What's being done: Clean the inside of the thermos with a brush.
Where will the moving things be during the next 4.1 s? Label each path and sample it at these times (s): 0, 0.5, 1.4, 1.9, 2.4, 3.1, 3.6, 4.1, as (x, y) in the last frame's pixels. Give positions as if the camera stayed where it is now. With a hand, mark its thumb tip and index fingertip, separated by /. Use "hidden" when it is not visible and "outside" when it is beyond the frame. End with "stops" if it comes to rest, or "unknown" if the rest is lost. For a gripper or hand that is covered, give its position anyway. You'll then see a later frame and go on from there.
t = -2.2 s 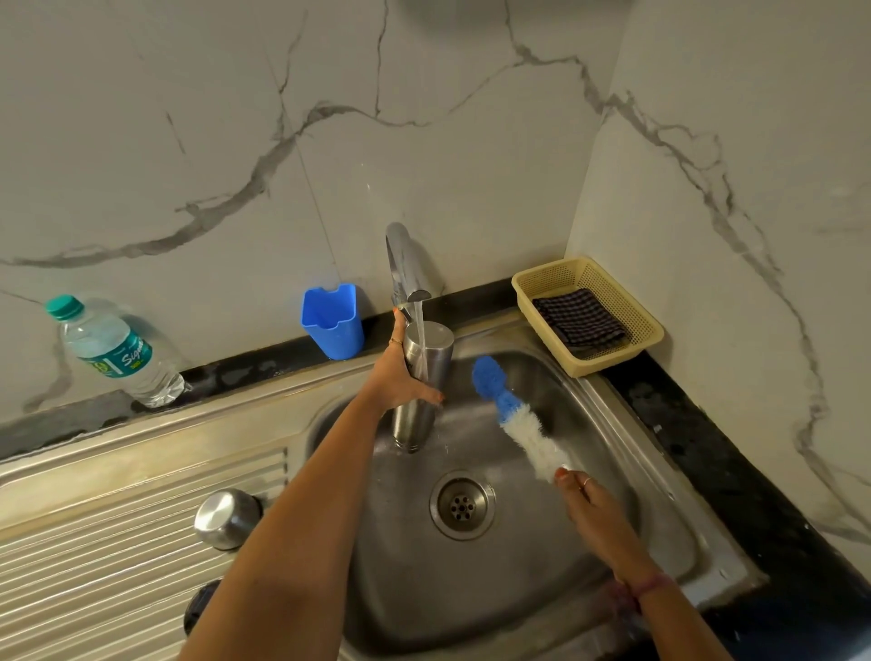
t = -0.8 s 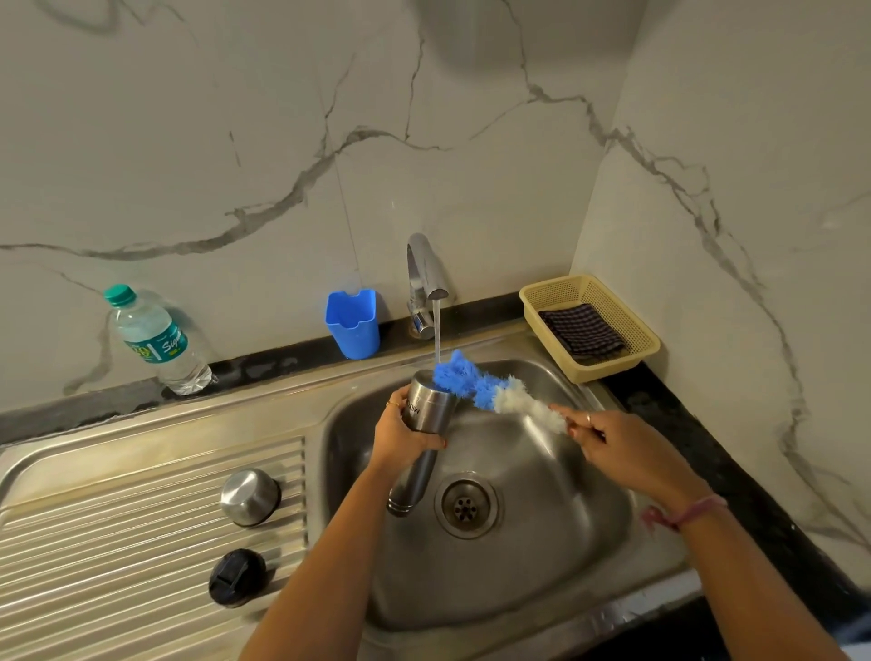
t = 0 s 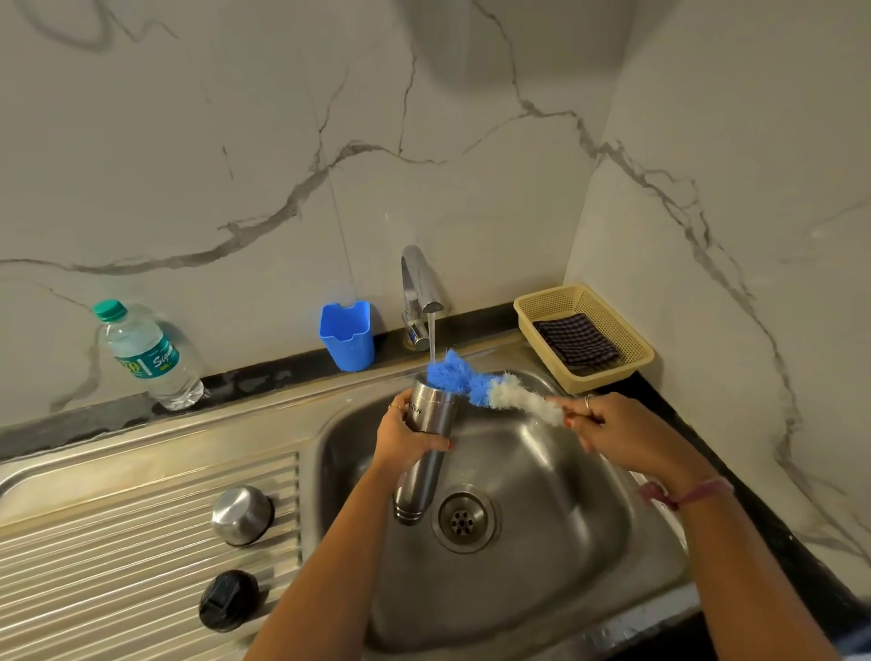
stainless steel thermos: (425, 450) (431, 444) (434, 421) (439, 412) (442, 416) (449, 420) (423, 403) (453, 434)
blue and white bottle brush: (521, 398) (510, 387) (509, 387) (488, 429) (479, 415) (465, 403) (485, 415) (472, 415)
left hand: (450, 447)/(421, 396) (458, 440)/(428, 390) (454, 410)/(417, 373) (428, 385)/(429, 389) (413, 380)/(444, 389) (427, 383)/(456, 394) (401, 378)/(426, 392) (436, 395)/(468, 409)
right hand: (567, 415)/(545, 399) (550, 408)/(531, 387) (545, 423)/(530, 396) (514, 486)/(504, 465) (511, 485)/(505, 443) (507, 478)/(502, 447) (531, 490)/(527, 456) (517, 485)/(508, 454)

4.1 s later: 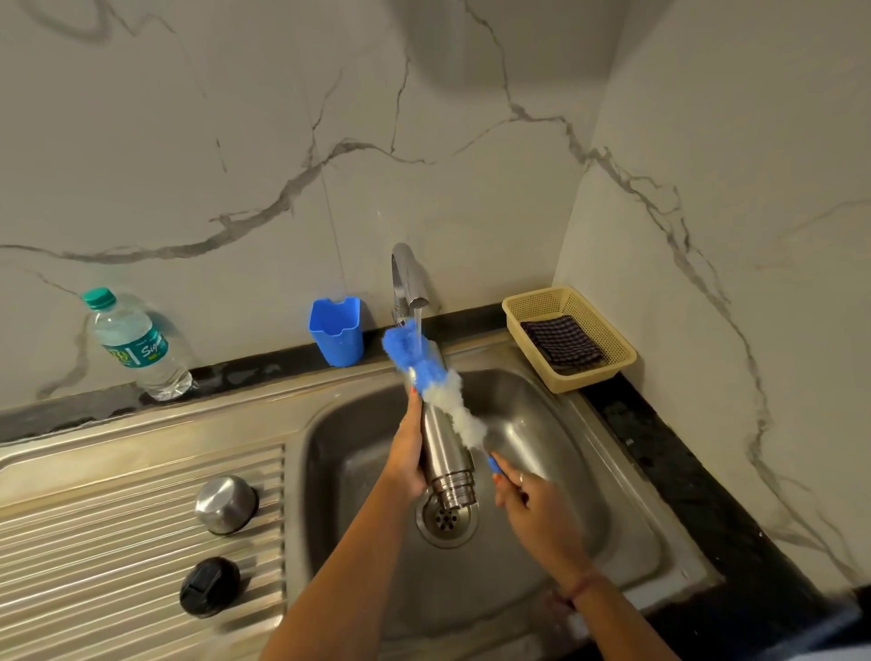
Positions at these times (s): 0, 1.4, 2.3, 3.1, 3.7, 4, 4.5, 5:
stainless steel thermos: (438, 429) (422, 428) (414, 418) (423, 424) (428, 425) (421, 424) (420, 416) (395, 401)
blue and white bottle brush: (456, 410) (465, 433) (471, 455) (455, 417) (458, 401) (462, 438) (476, 447) (491, 467)
left hand: (422, 390)/(453, 405) (417, 395)/(421, 411) (403, 388)/(423, 397) (402, 393)/(430, 406) (403, 397)/(435, 411) (402, 388)/(434, 405) (400, 382)/(433, 398) (371, 381)/(408, 388)
right hand: (498, 479)/(490, 449) (502, 506)/(496, 498) (513, 531)/(510, 515) (492, 484)/(485, 482) (487, 467)/(481, 473) (497, 509)/(492, 515) (517, 515)/(510, 516) (541, 531)/(537, 519)

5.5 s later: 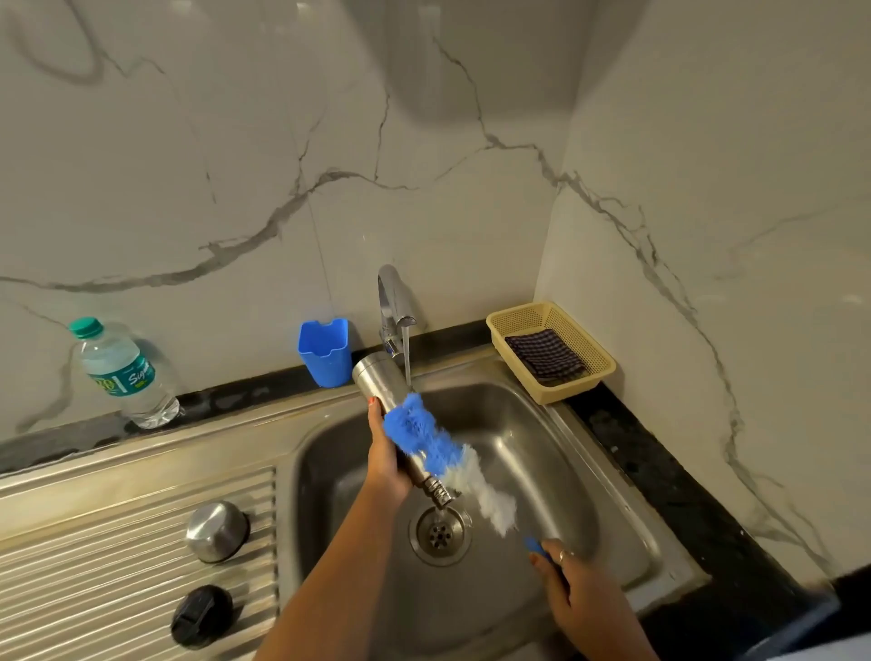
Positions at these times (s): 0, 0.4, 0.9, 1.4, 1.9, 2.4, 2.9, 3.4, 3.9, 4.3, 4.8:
stainless steel thermos: (401, 428) (425, 434) (430, 437) (422, 437) (410, 417) (386, 408) (404, 415) (441, 445) (427, 437) (384, 413) (357, 415)
blue and white bottle brush: (480, 491) (451, 411) (455, 412) (453, 426) (483, 445) (489, 456) (470, 444) (460, 428) (469, 435) (478, 463) (505, 456)
left hand: (387, 399)/(419, 412) (398, 397)/(436, 416) (402, 405)/(435, 419) (410, 402)/(428, 422) (401, 403)/(410, 411) (378, 398)/(380, 410) (402, 401)/(404, 408) (430, 416)/(448, 427) (409, 411)/(427, 420) (394, 400)/(385, 411) (366, 399)/(353, 414)
right hand: (538, 559)/(528, 553) (491, 475)/(486, 483) (492, 474)/(489, 482) (493, 487)/(494, 499) (516, 514)/(512, 518) (524, 524)/(524, 542) (503, 508)/(504, 534) (495, 490)/(494, 502) (500, 500)/(503, 519) (519, 526)/(520, 545) (549, 525)/(541, 505)

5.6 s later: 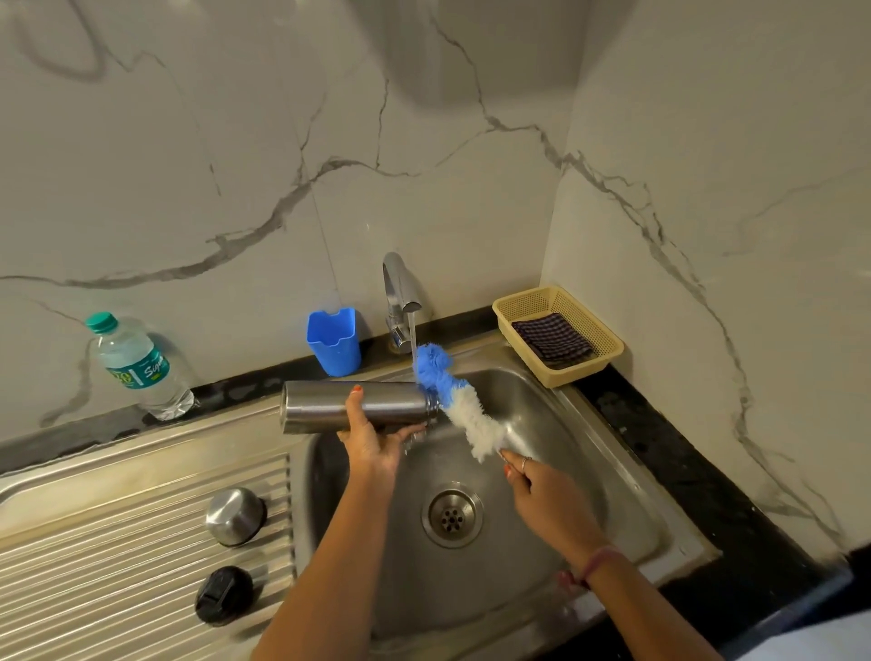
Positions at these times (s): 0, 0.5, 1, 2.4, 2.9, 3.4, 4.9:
blue and white bottle brush: (476, 423) (469, 424) (470, 419) (469, 411) (474, 410) (475, 404) (471, 402)
right hand: (507, 465)/(496, 444) (499, 458)/(487, 449) (505, 459)/(497, 474) (502, 438)/(501, 457) (508, 435)/(506, 449) (508, 429)/(500, 435) (504, 425)/(496, 429)

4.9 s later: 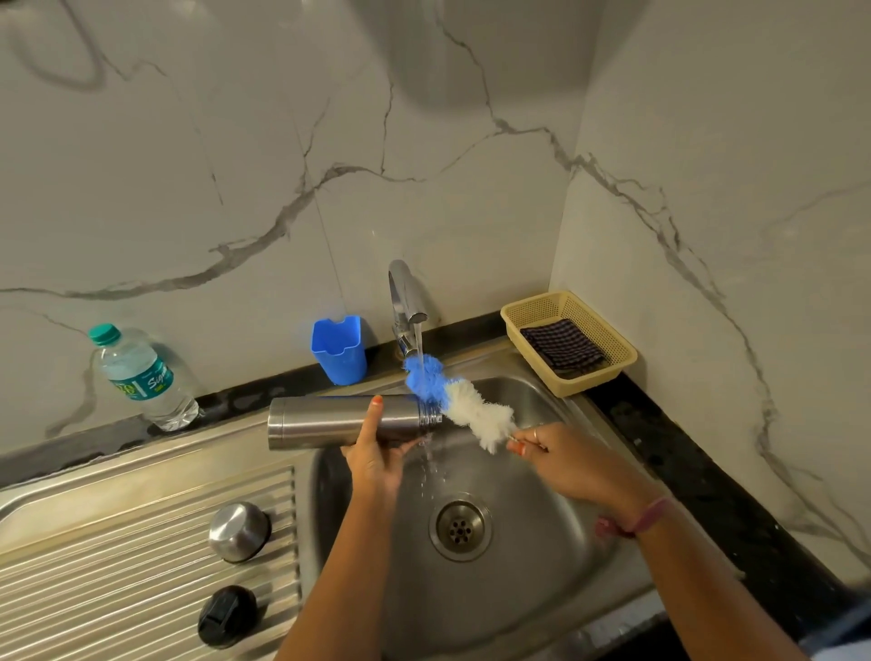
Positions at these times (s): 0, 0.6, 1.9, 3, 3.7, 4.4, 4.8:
stainless steel thermos: (352, 421) (360, 416) (365, 411) (359, 410) (362, 413) (373, 401) (401, 396)
blue and white bottle brush: (480, 416) (486, 417) (489, 412) (493, 417) (470, 412) (498, 419) (505, 424)
left hand: (385, 401)/(364, 415) (392, 403)/(372, 409) (387, 400)/(367, 408) (378, 403)/(360, 407) (381, 398)/(363, 408) (389, 396)/(367, 394) (413, 391)/(393, 387)
right hand: (515, 441)/(506, 444) (520, 439)/(511, 448) (520, 431)/(515, 439) (531, 436)/(529, 448) (503, 435)/(505, 452) (532, 441)/(530, 458) (541, 445)/(529, 456)

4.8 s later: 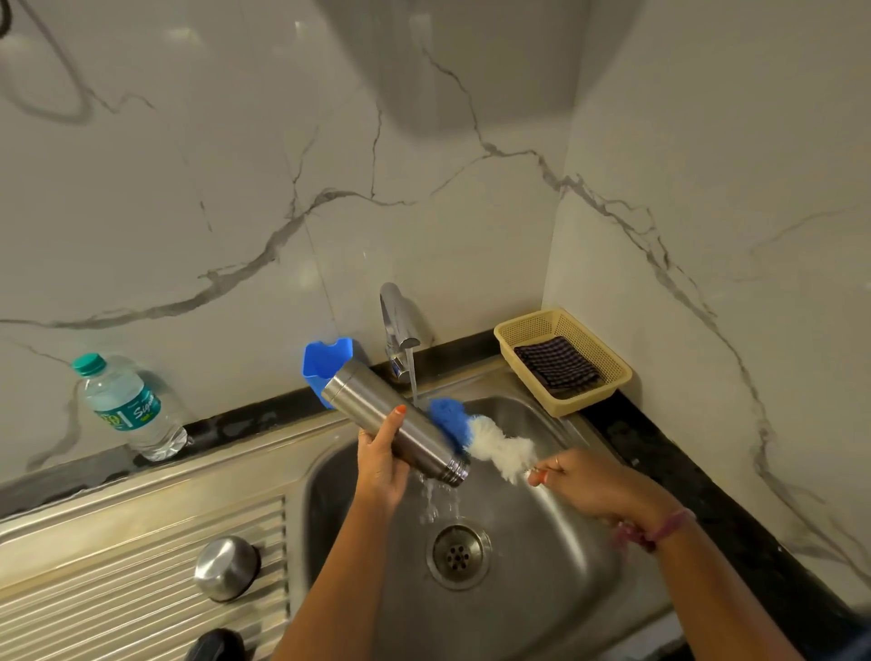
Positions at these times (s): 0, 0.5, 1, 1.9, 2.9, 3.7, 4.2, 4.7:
stainless steel thermos: (395, 421) (431, 433) (425, 444) (407, 418) (390, 426) (451, 462) (431, 445) (424, 410)
blue and white bottle brush: (501, 448) (529, 455) (530, 451) (522, 456) (492, 453) (544, 432) (542, 434) (534, 419)
left hand: (406, 416)/(387, 411) (452, 434)/(419, 405) (453, 461)/(417, 417) (427, 417)/(397, 402) (400, 419)/(377, 420) (463, 449)/(439, 439) (454, 464)/(423, 418) (443, 438)/(389, 361)
right hand: (538, 471)/(525, 482) (555, 477)/(553, 492) (557, 476)/(554, 493) (552, 486)/(544, 495) (527, 487)/(512, 494) (572, 469)/(557, 478) (570, 469)/(555, 476) (560, 453)/(547, 458)

